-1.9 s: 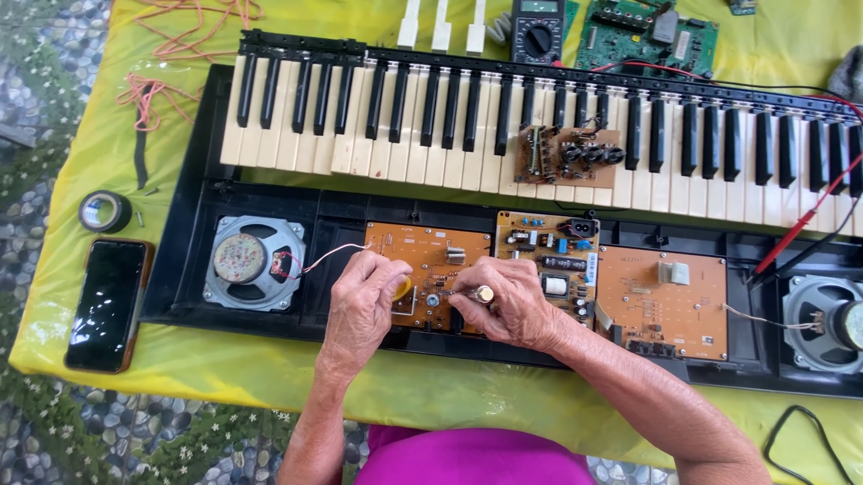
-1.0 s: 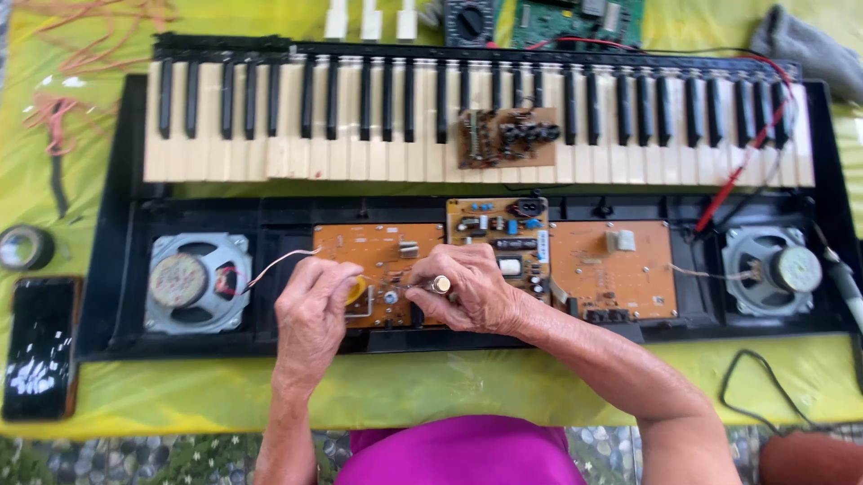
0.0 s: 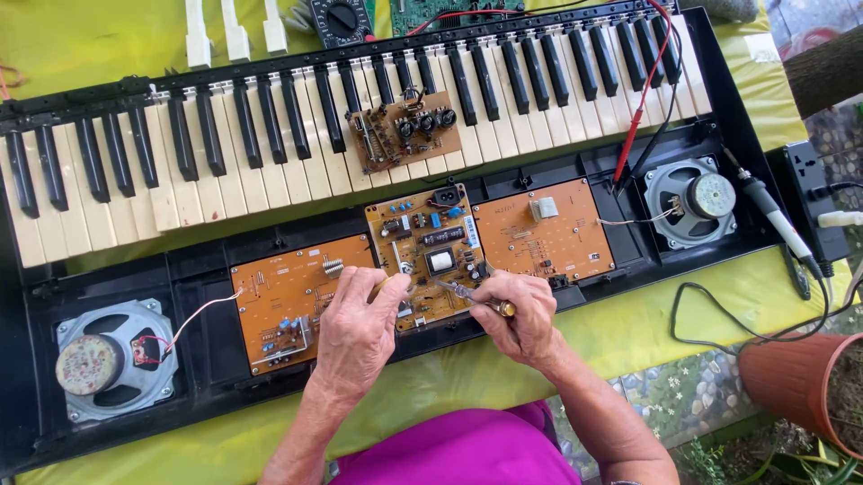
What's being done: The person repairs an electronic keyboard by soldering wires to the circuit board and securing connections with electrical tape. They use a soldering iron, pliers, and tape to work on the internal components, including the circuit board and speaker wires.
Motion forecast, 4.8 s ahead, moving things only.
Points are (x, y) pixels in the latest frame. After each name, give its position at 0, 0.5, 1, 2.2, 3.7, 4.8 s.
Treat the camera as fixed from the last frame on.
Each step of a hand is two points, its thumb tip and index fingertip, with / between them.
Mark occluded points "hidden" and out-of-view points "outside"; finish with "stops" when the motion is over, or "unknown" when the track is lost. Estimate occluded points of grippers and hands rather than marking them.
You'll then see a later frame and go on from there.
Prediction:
clear tester screwdriver with brass cap: (475, 296) (471, 299) (464, 302) (451, 283) (453, 277) (494, 340)
yellow-handled blade tool: (383, 286) (381, 284) (378, 284) (380, 269) (372, 268) (101, 334)
left hand: (397, 290)/(406, 277) (396, 288)/(399, 278) (391, 288)/(396, 278) (389, 273)/(397, 265) (384, 270)/(391, 265) (79, 342)/(83, 319)
right hand: (477, 311)/(479, 295) (469, 312)/(473, 297) (465, 316)/(468, 302) (445, 296)/(451, 282) (450, 289)/(453, 275) (518, 330)/(511, 332)

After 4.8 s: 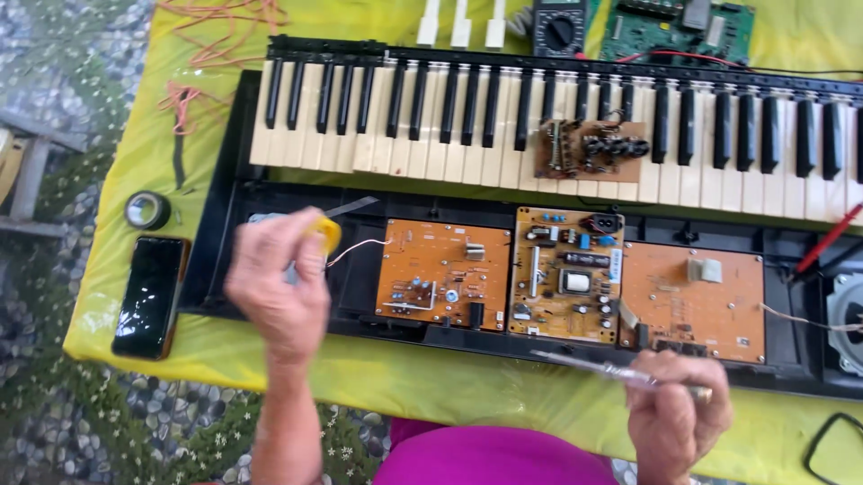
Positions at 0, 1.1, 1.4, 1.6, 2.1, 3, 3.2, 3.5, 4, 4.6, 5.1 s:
clear tester screwdriver with brass cap: (628, 376) (499, 388) (502, 388) (506, 396) (777, 434) (750, 261) (704, 233) (703, 230) (714, 227) (691, 232) (675, 217)
yellow-handled blade tool: (325, 230) (143, 208) (147, 207) hidden hidden hidden hidden hidden hidden hidden hidden
left hand: (311, 230)/(319, 214) (117, 213)/(122, 198) (119, 199)/(110, 194) unknown
right hand: (659, 377)/(653, 376) (503, 400)/(506, 389) (502, 399)/(506, 389) (512, 405)/(517, 394) (795, 427)/(785, 429) (721, 259)/(733, 239) (680, 226)/(695, 215) (674, 226)/(692, 211) (695, 223)/(704, 203) (665, 231)/(698, 218) (667, 213)/(684, 217)

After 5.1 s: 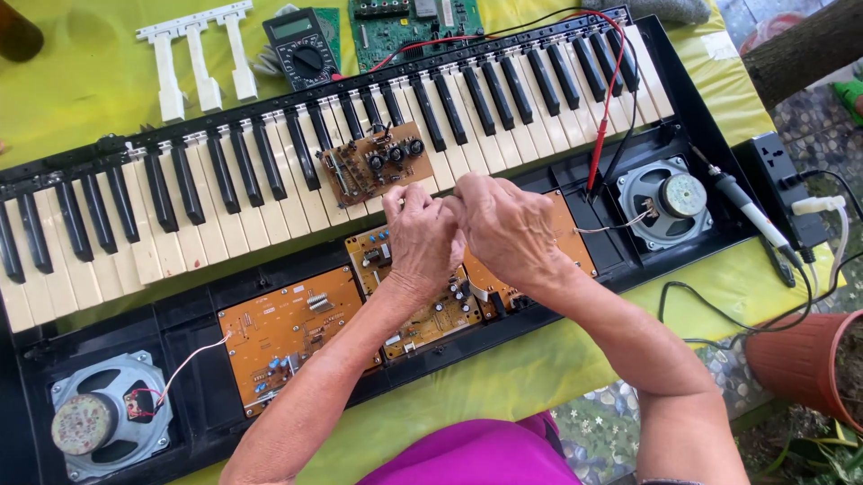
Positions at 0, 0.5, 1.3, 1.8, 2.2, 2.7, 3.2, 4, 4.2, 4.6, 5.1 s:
clear tester screwdriver with brass cap: (460, 202) hidden hidden (477, 218) (512, 226) (584, 241) (600, 250) (537, 233) (557, 214) (555, 206) (547, 206)
left hand: (453, 224)/(450, 223) (459, 219)/(454, 223) (451, 228)/(445, 226) (450, 226)/(453, 224) (454, 233)/(451, 221) (449, 203)/(444, 200) (479, 205)/(481, 206) (483, 229)/(490, 227) (495, 219)/(507, 215) (514, 212)/(522, 206) (513, 216)/(519, 213)
right hand: (452, 201)/(467, 198) (461, 203)/(460, 197) (470, 215)/(458, 207) (480, 217)/(477, 208) (514, 229)/(518, 222) (599, 248)/(603, 237) (615, 247)/(621, 245) (529, 230)/(533, 224) (541, 213)/(548, 206) (538, 202)/(543, 199) (532, 202)/(538, 198)

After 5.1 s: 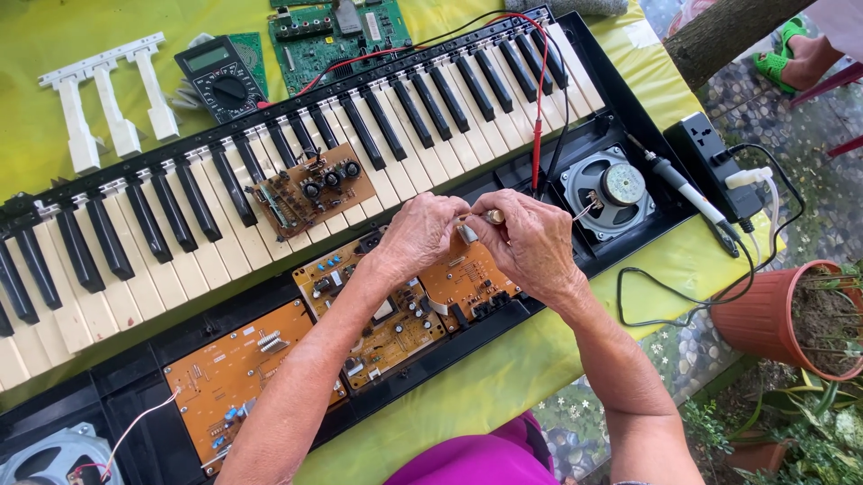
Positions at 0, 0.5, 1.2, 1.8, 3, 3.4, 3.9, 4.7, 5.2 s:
clear tester screwdriver with brass cap: (487, 216) (490, 184) (470, 183) hidden (466, 199) (469, 199) (465, 214) (528, 193) (531, 198)
left hand: (461, 225)/(467, 221) (473, 213)/(468, 211) (470, 213)/(464, 210) (482, 213)/(467, 213) (454, 214)/(459, 220) stops
right hand: (471, 213)/(477, 209) (465, 189)/(485, 180) (471, 182)/(478, 173) (461, 190)/(475, 181) (472, 184)/(458, 176) (480, 192)/(467, 193) (476, 201)/(471, 208) (528, 182)/(523, 185) (540, 185)/(536, 187)

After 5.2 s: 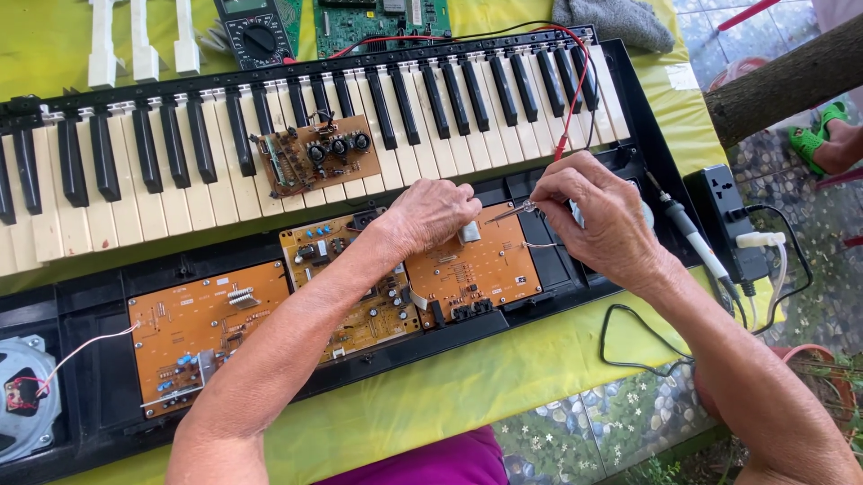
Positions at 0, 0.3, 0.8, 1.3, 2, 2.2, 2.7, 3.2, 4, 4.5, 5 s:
clear tester screwdriver with brass cap: (529, 206) (533, 205) (541, 195) (553, 185) (546, 195) (544, 197) (551, 180) (543, 194) (539, 180) (543, 181) (549, 191)
left hand: (452, 212)/(459, 211) (457, 209)/(457, 210) (444, 190)/(439, 199) (510, 200)/(509, 187) (544, 201)/(534, 198) (542, 200)/(533, 196) (534, 202)/(530, 193) (531, 201)/(531, 196) (533, 200)/(522, 193) (515, 211)/(512, 201) (510, 208)/(514, 195)
right hand: (541, 195)/(535, 195) (544, 193)/(544, 193) (552, 182)/(555, 180) (557, 175)/(557, 171) (550, 186)/(547, 184) (548, 186)/(543, 183) (536, 186)/(544, 169) (541, 175)/(560, 174) (544, 161)/(552, 158) (548, 175)/(546, 160) (547, 178)/(553, 167)

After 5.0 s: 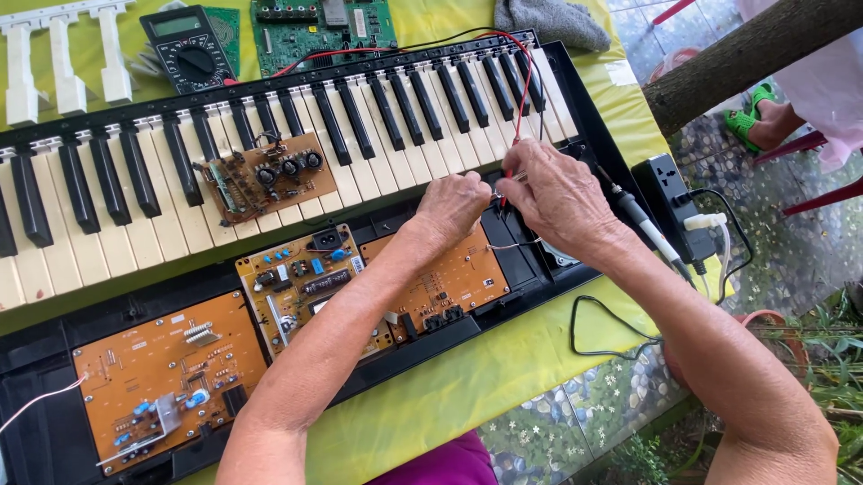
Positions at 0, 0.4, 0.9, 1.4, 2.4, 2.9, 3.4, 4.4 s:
clear tester screwdriver with brass cap: (504, 193) (509, 198) (561, 192) (524, 213) (514, 238) (500, 243) (493, 246) hidden
left hand: (472, 211)/(475, 198) (466, 221)/(472, 199) (438, 189)/(441, 194) (410, 207)/(414, 204) (488, 253)/(485, 244) (489, 253)/(485, 246) (490, 250)/(484, 245) (482, 259)/(473, 247)
right hand: (502, 181)/(506, 169) (515, 187)/(514, 175) (567, 183)/(573, 168) (525, 210)/(529, 200) (505, 239)/(508, 233) (495, 233)/(521, 236) (487, 231)/(516, 233) (476, 235)/(487, 230)

